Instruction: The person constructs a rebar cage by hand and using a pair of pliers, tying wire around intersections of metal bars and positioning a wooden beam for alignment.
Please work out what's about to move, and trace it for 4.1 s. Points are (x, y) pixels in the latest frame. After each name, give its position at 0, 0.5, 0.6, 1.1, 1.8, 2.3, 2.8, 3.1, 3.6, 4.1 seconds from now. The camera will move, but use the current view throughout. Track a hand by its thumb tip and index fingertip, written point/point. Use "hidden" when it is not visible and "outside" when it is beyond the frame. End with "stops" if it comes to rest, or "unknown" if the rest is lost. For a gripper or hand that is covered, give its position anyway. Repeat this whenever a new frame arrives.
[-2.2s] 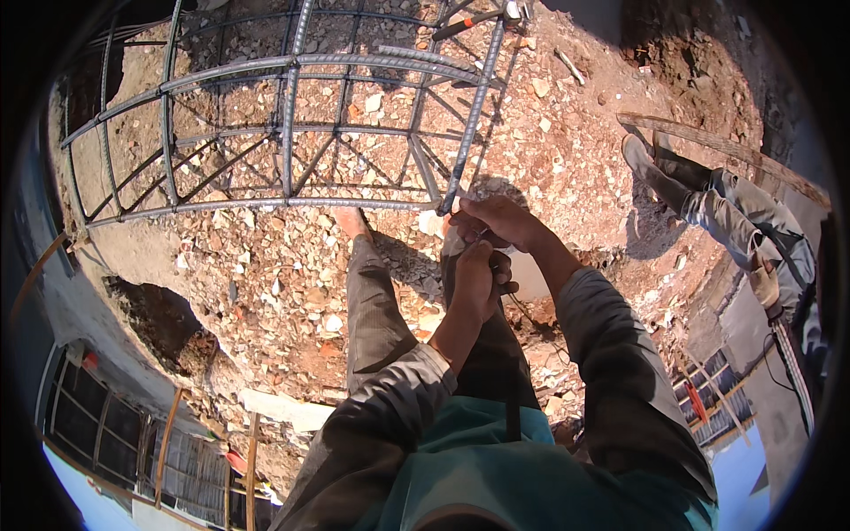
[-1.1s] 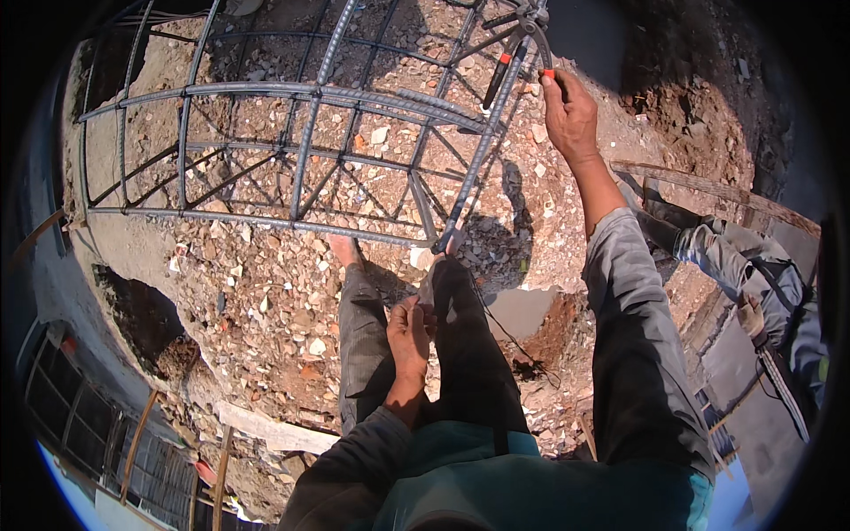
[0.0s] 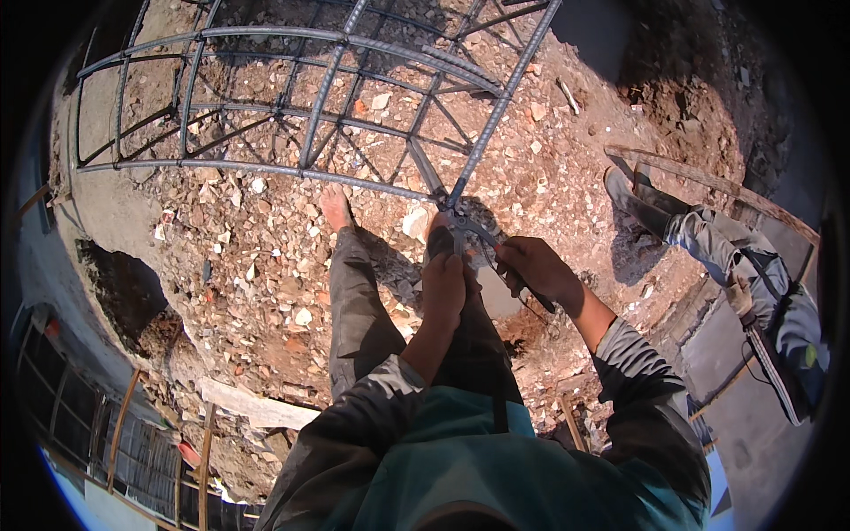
pliers with black and orange handles: (498, 252) (481, 264) (483, 253) (514, 220) (511, 242) (418, 269) (451, 267) (508, 242) (514, 238) (476, 265)
thin tie wire: (489, 265) (473, 285) (479, 284) hidden hidden hidden hidden hidden hidden hidden
left hand: (457, 259)/(469, 263) (461, 257)/(474, 262) (463, 255)/(476, 260) (487, 192)/(504, 202) (500, 207)/(503, 213) (437, 237)/(442, 239) (397, 260)/(407, 259) (497, 209)/(509, 222) (500, 200)/(507, 211) (484, 245)/(489, 251)
right hand: (499, 250)/(499, 266) (494, 305)/(474, 304) (497, 300)/(482, 303) (562, 251)/(564, 234) (535, 286)/(546, 255) (385, 293)/(382, 285) (429, 324)/(430, 317) (541, 286)/(546, 274) (551, 278)/(562, 253) (489, 322)/(478, 324)

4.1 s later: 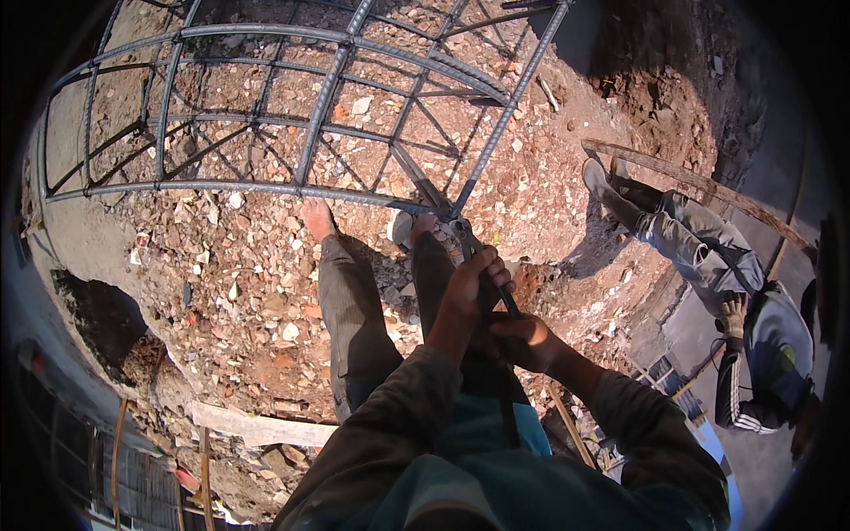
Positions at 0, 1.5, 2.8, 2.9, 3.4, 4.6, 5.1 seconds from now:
pliers with black and orange handles: (483, 269) (494, 260) (485, 242) (505, 237) (488, 265) (622, 456) (630, 328)
left hand: (487, 248)/(492, 254) (481, 215)/(491, 221) (490, 218)/(479, 226) (485, 206)/(490, 216) (488, 237)/(490, 244) (614, 442)/(617, 423) (585, 454)/(586, 449)
right hand: (498, 324)/(487, 326) (507, 299)/(493, 293) (510, 287)/(510, 281) (517, 274)/(526, 251) (493, 316)/(500, 279) (582, 455)/(624, 445) (608, 386)/(595, 321)

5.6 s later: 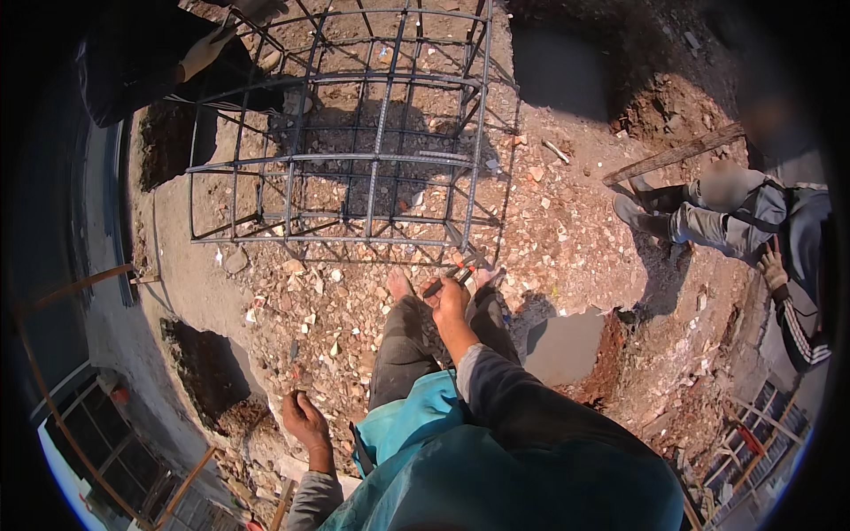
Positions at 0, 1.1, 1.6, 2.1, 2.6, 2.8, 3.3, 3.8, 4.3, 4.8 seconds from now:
pliers with black and orange handles: (452, 275) (562, 339) (570, 286) (568, 286) (579, 282) (608, 232) (583, 212) (544, 283) (512, 284) (540, 338)
left hand: (299, 392)/(302, 391) (384, 268)/(395, 263) (356, 292)/(361, 284) (372, 288)/(376, 280) (368, 289)/(372, 282) (365, 293)/(370, 287) (353, 344)/(356, 338) (367, 383)/(369, 379) (281, 308)/(281, 304) (265, 236)/(264, 238)
right hand: (447, 273)/(442, 275) (555, 343)/(553, 346) (562, 305)/(562, 300) (557, 300)/(561, 302) (572, 295)/(570, 298) (605, 245)/(602, 248) (579, 233)/(579, 227) (551, 295)/(550, 284) (524, 311)/(516, 293) (546, 355)/(543, 341)

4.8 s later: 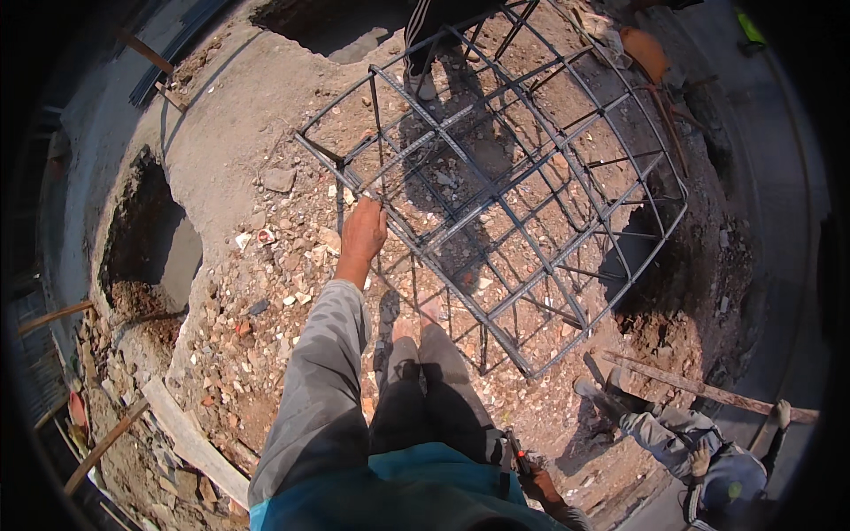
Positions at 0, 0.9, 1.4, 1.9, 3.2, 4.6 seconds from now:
pliers with black and orange handles: (521, 459) (552, 408) (491, 407) (464, 473) (301, 455) (386, 497)
left hand: (380, 215)/(375, 214) (221, 351)/(213, 331) (363, 411)/(375, 404) (481, 491)/(469, 454) (293, 451)/(300, 445) (389, 502)/(401, 483)
right hand: (519, 474)/(520, 462) (536, 421)/(542, 416) (497, 437)/(509, 406) (485, 496)/(486, 465) (554, 391)/(556, 382) (519, 434)/(519, 431)

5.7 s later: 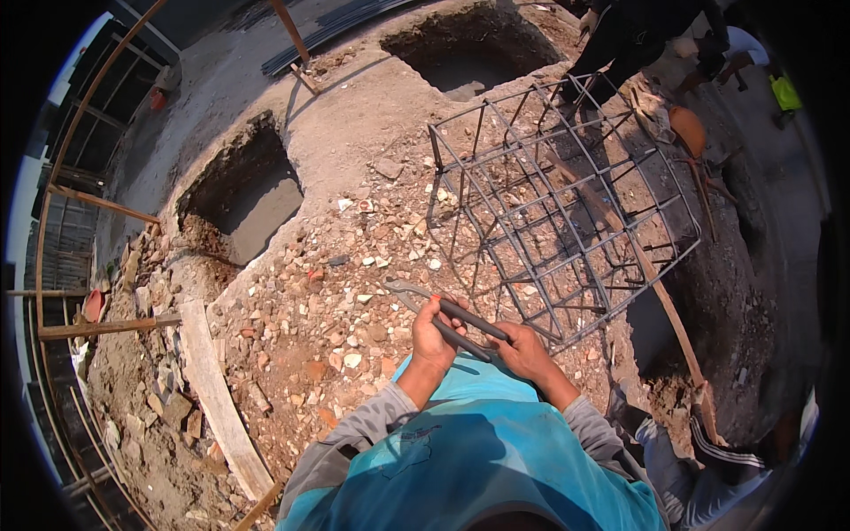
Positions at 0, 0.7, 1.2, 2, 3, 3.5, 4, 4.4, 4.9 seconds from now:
pliers with black and orange handles: (445, 316) (380, 305) (374, 359) (415, 299) (367, 294) (367, 294) hidden hidden hidden
thin tie wire: hidden hidden hidden (555, 237) (462, 280) (486, 239) (543, 195) (493, 164) (486, 150)
left hand: (436, 300)/(447, 300) (360, 297)/(374, 292) (359, 349)/(375, 346) (402, 288)/(415, 288) (406, 299)/(412, 303) (446, 222)/(450, 212) (515, 149)/(529, 164) (434, 110)/(443, 112) (478, 153)/(494, 153)
right hand: (493, 341)/(489, 334) (649, 239)/(648, 236) (596, 201)/(597, 195) (565, 235)/(565, 235) (473, 297)/(470, 298) (521, 276)/(517, 267) (575, 213)/(563, 209) (544, 235)/(538, 219) (626, 226)/(614, 227)

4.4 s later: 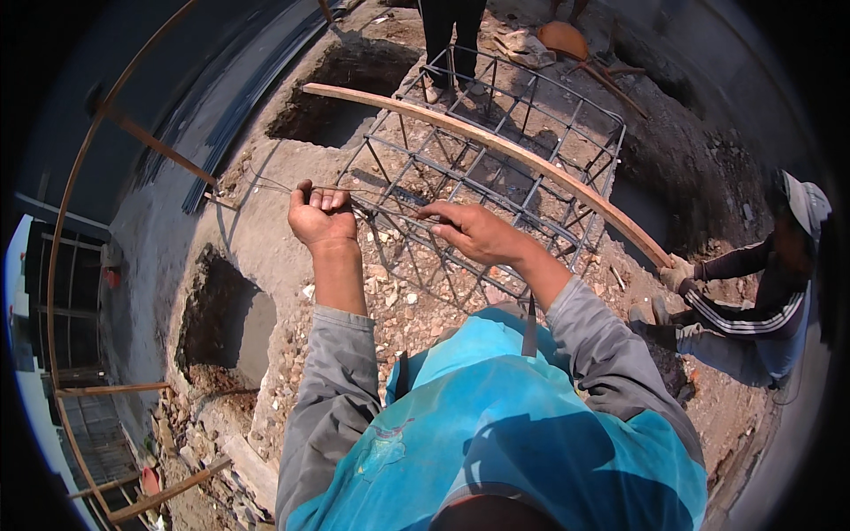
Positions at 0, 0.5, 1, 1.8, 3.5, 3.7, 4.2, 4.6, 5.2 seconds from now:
thin tie wire: (361, 199) (363, 188) (452, 140) (394, 122) (420, 119) (362, 109) (367, 138) (411, 105) (412, 159)
left hand: (294, 188)/(301, 185) (358, 194)/(372, 185) (452, 152)/(452, 151) (381, 110)/(389, 108) (366, 100)/(381, 92) (349, 112)/(359, 100) (328, 119)/(347, 109) (398, 98)/(406, 97) (371, 137)/(382, 133)
right hand: (440, 228)/(429, 217) (523, 166)/(515, 174) (492, 173)/(484, 183) (534, 122)/(536, 128) (486, 153)/(481, 147) (513, 181)/(508, 174) (568, 158)/(567, 147) (470, 161)/(466, 172) (511, 157)/(511, 164)

